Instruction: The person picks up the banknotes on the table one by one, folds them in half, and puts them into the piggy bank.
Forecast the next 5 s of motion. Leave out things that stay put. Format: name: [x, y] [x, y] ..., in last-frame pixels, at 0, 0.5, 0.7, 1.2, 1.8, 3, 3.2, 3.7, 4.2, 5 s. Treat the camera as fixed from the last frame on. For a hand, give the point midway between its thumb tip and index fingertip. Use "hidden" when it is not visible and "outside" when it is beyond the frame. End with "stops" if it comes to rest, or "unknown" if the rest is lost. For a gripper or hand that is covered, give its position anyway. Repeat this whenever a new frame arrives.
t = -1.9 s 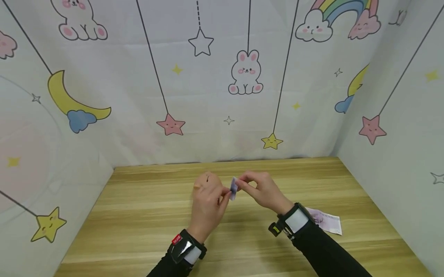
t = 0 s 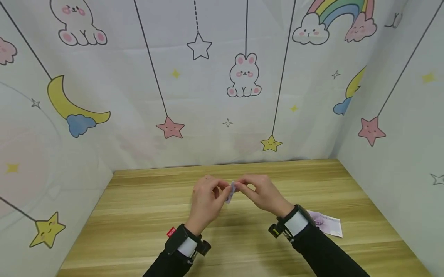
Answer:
purple toy banknote: [231, 193] [232, 191] [232, 191] [234, 186] [233, 188] [228, 188] [225, 185] [215, 171] [212, 172] [209, 174]
left hand: [227, 187] [226, 188] [227, 187] [227, 191] [224, 193] [219, 193] [215, 190] [200, 181] stops
right hand: [231, 186] [233, 183] [233, 183] [234, 181] [234, 181] [227, 185] [224, 182] [214, 169] [211, 169] [209, 169]

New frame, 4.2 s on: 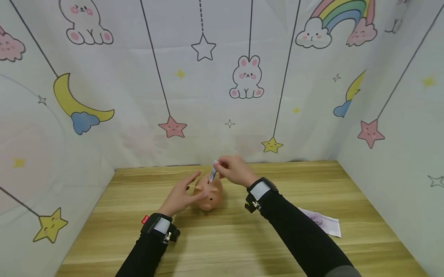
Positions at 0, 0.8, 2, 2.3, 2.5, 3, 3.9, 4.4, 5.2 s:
right hand: [213, 169] [210, 168] [208, 178] [208, 181] [207, 179] [205, 175] [208, 179] [209, 179] [228, 178]

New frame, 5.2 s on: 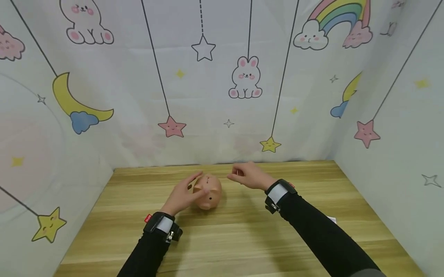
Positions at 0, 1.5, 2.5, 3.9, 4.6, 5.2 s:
purple toy banknote: [332, 220] [332, 220] [320, 220] [279, 194] [256, 194] [252, 183]
left hand: [202, 179] [213, 214] [230, 223] [233, 199] [227, 189] [223, 187]
right hand: [227, 177] [296, 200] [308, 214] [269, 191] [247, 189] [250, 175]

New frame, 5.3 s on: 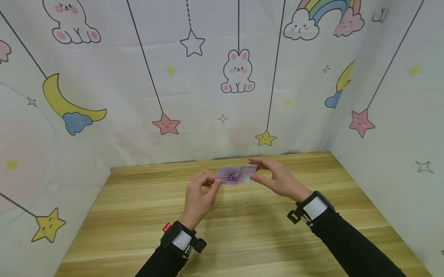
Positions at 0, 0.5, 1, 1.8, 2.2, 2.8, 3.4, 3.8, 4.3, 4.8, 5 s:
left hand: [217, 182] [215, 179] [213, 178] [215, 182] [211, 182] [220, 187] [225, 185] [225, 185] [225, 185] [230, 187] [224, 179]
right hand: [246, 168] [249, 170] [249, 171] [246, 172] [247, 174] [242, 177] [236, 176] [235, 175] [236, 178] stops

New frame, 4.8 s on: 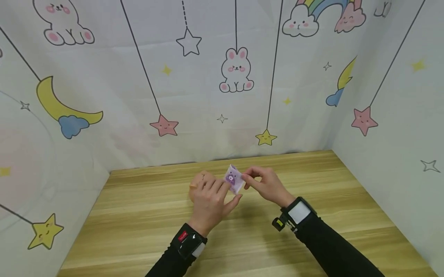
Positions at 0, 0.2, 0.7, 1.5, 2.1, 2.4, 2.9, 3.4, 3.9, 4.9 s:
purple toy banknote: [234, 179] [235, 181] [231, 187] [229, 187] [230, 186] [230, 186] [231, 184] [231, 184] [231, 183] [228, 176]
left hand: [229, 189] [224, 181] [222, 174] [218, 175] [218, 177] [219, 181] [219, 181] [220, 184] [219, 186] [216, 180]

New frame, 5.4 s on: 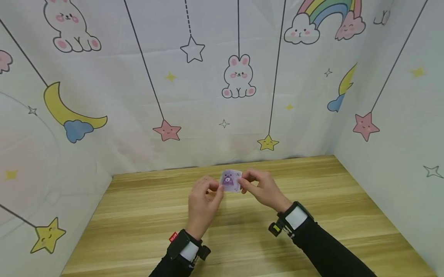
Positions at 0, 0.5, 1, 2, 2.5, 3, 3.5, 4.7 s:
purple toy banknote: [231, 181] [234, 180] [233, 177] [233, 178] [230, 188] [228, 191] [230, 188] [229, 186]
left hand: [219, 187] [222, 186] [225, 183] [228, 185] [224, 178] [225, 181] [222, 182] [222, 191]

